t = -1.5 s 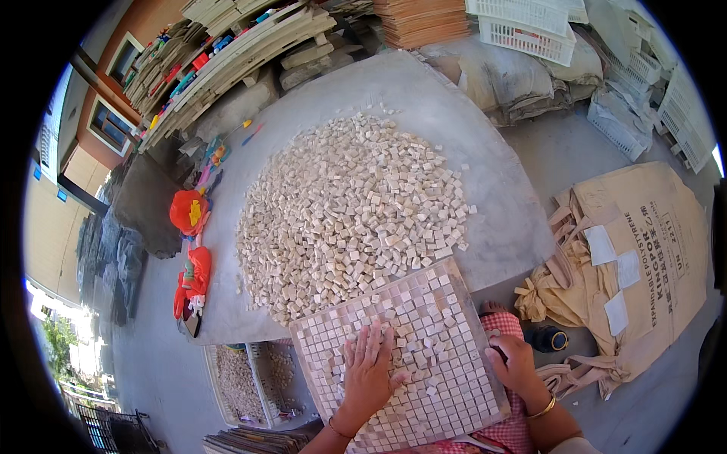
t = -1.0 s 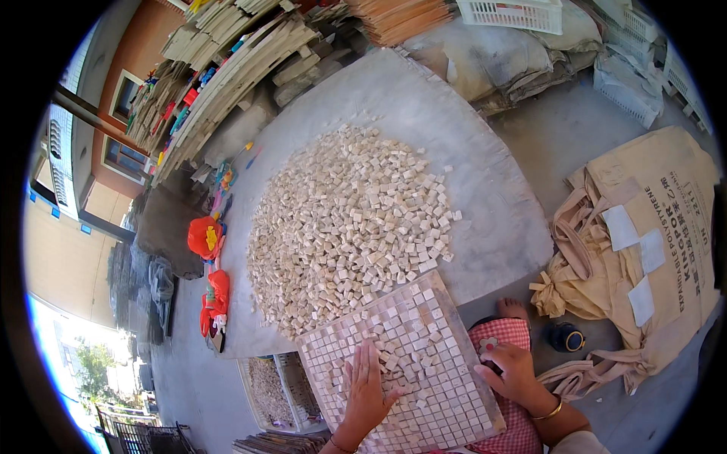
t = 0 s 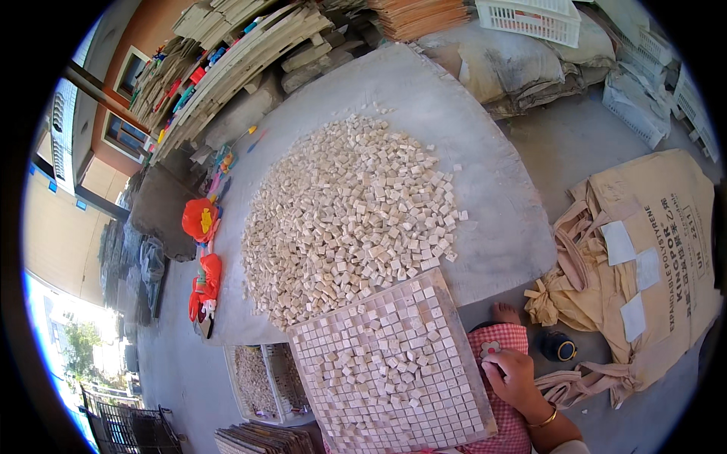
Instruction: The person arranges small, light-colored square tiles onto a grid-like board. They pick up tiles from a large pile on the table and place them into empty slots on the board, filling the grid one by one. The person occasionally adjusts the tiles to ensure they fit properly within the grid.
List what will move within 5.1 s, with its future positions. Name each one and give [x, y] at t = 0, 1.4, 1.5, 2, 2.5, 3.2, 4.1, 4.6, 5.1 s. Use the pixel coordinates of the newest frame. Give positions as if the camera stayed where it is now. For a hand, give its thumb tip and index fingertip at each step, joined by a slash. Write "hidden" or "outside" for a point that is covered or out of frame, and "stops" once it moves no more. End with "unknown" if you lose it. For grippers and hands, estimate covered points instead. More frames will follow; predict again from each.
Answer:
handful of small pale square tiles: hidden hidden hidden hidden hidden hidden [370, 255] [366, 236] [386, 247]
left hand: [372, 386]/[372, 374] [391, 361]/[391, 351] [391, 359]/[391, 349] [396, 354]/[396, 345] [397, 353]/[398, 343] [390, 366]/[391, 358] outside/[338, 453] [380, 450]/[385, 443] [386, 449]/[395, 443]
right hand: [485, 365]/[488, 362] [488, 360]/[490, 357] [488, 359]/[491, 357] [489, 358]/[491, 355] [490, 357]/[492, 353] [495, 354]/[495, 350] [370, 260]/[366, 249] [356, 246]/[357, 237] [376, 256]/[380, 245]

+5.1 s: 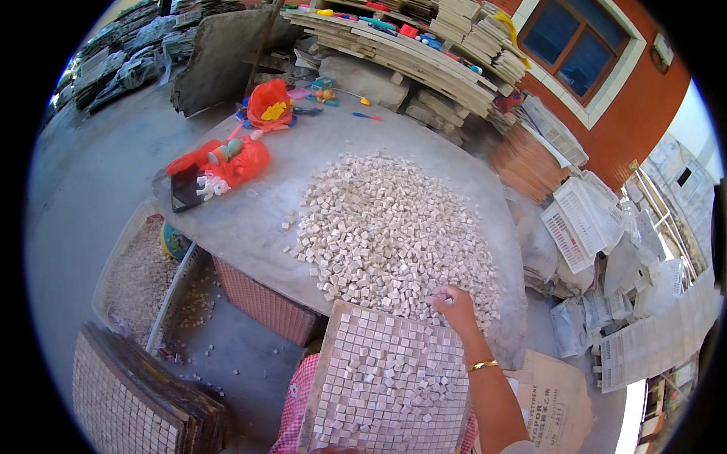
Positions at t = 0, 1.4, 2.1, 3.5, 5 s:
handful of small pale square tiles: [443, 299] [449, 361] [413, 375] outside [399, 435]
left hand: outside [342, 444]/[348, 437] outside/[387, 452] outside [384, 447]/[389, 441]
right hand: [431, 299]/[436, 293] [447, 367]/[447, 350] [410, 390]/[408, 381] outside [399, 441]/[402, 436]

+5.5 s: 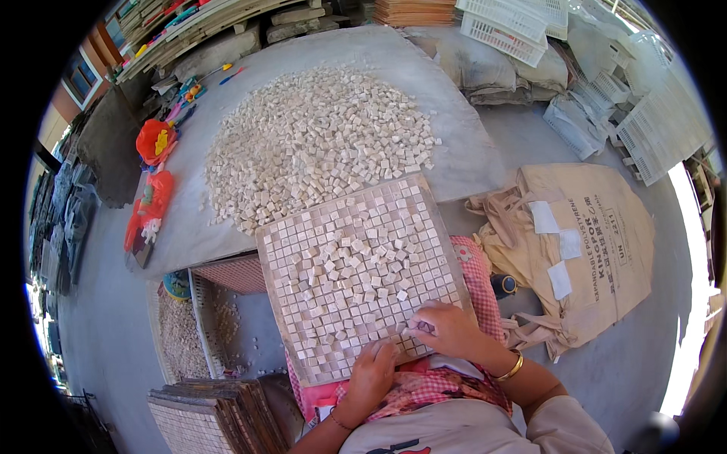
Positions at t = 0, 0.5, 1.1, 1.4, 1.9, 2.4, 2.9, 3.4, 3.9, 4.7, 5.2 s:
handful of small pale square tiles: [420, 327] [414, 328] [408, 329] [405, 330] [408, 328] [410, 326] [412, 325] [414, 324] [406, 297] [457, 319] [486, 330]
left hand: [395, 356]/[394, 349] [400, 372]/[403, 357] [399, 369]/[401, 358] [397, 370]/[401, 360] [398, 370]/[402, 357] [389, 352]/[388, 347] [389, 338]/[390, 328] [391, 335]/[391, 329] [382, 308]/[382, 299] [427, 344]/[426, 333] [458, 345]/[458, 331]
right hand: [413, 333]/[416, 326] [394, 332]/[397, 326] [407, 332]/[403, 322] [411, 334]/[408, 329] [409, 330]/[406, 325] [408, 341]/[404, 334] [414, 343]/[412, 337] [417, 333]/[414, 326] [409, 303]/[413, 293] [461, 346]/[464, 337] [478, 332]/[480, 327]

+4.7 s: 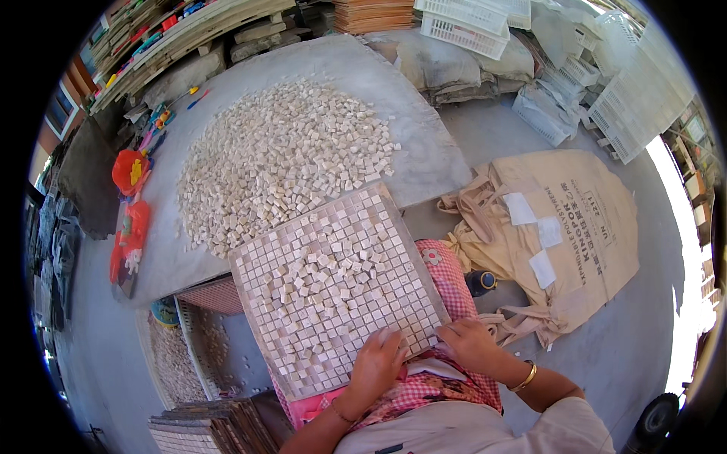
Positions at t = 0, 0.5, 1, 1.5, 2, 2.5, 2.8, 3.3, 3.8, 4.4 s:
handful of small pale square tiles: [432, 321] [464, 330] [424, 314] [383, 296] [378, 328] [358, 334] [365, 310] [365, 312] [362, 368] [366, 367]
left hand: [406, 349]/[402, 338] [437, 347]/[436, 333] [376, 332]/[371, 324] [344, 329]/[340, 320] [347, 336]/[340, 324] [343, 348]/[336, 337] [341, 352]/[340, 345] [335, 324]/[333, 316] [325, 352]/[317, 343] [333, 372]/[329, 363]
right hand: [441, 347]/[443, 338] [456, 332]/[457, 327] [446, 341]/[445, 334] [386, 304]/[384, 292] [372, 337]/[373, 324] [357, 338]/[355, 329] [362, 315]/[359, 306] [361, 319]/[359, 310] [366, 378]/[363, 369] [366, 372]/[365, 363]

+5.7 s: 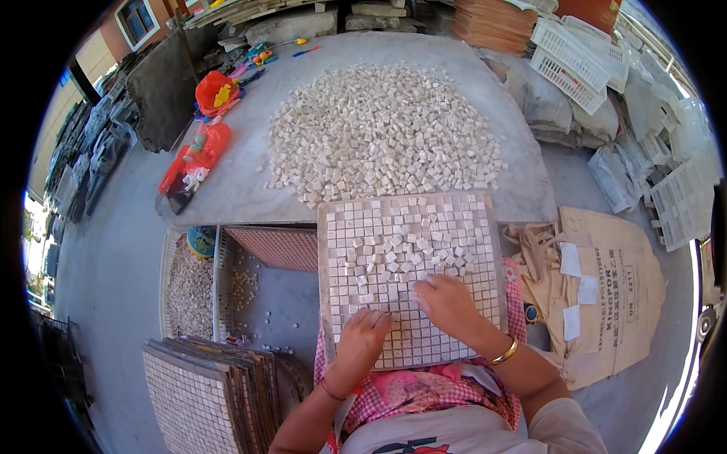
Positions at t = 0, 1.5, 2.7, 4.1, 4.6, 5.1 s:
handful of small pale square tiles: [416, 295] [402, 324] [403, 325] [398, 320] [416, 298] [442, 286]
left hand: [384, 328]/[385, 325] [372, 336]/[372, 327] [374, 346]/[375, 341] [384, 339]/[376, 305] [393, 356]/[383, 320] [412, 352]/[400, 306]
right hand: [417, 301]/[419, 292] [399, 329]/[400, 318] [399, 327]/[398, 320] [401, 322]/[403, 319] [420, 302]/[419, 298] [440, 290]/[442, 280]

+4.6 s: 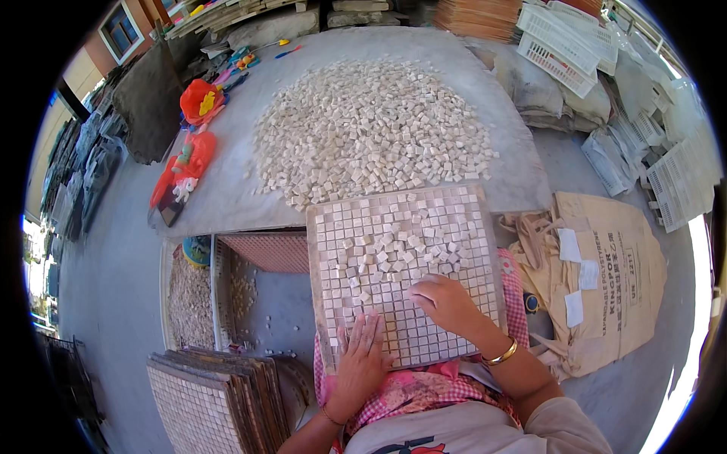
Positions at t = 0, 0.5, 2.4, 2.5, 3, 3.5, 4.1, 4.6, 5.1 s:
handful of small pale square tiles: [411, 296] [437, 283] [381, 337] [367, 334] [358, 316] [372, 342] [370, 342] [360, 315] [376, 353]
left hand: [392, 356]/[380, 320] [412, 350]/[396, 305] [371, 367]/[373, 356] [373, 371]/[375, 356] [377, 371]/[377, 355] [347, 361]/[348, 350] [350, 363]/[353, 349] [347, 359]/[349, 349] [333, 366]/[330, 357]
right hand: [415, 300]/[414, 296] [435, 287]/[436, 277] [378, 340]/[378, 330] [367, 336]/[369, 328] [362, 325]/[361, 318] [366, 348]/[369, 342] [366, 345]/[365, 338] [358, 319]/[360, 310] [369, 359]/[371, 351]

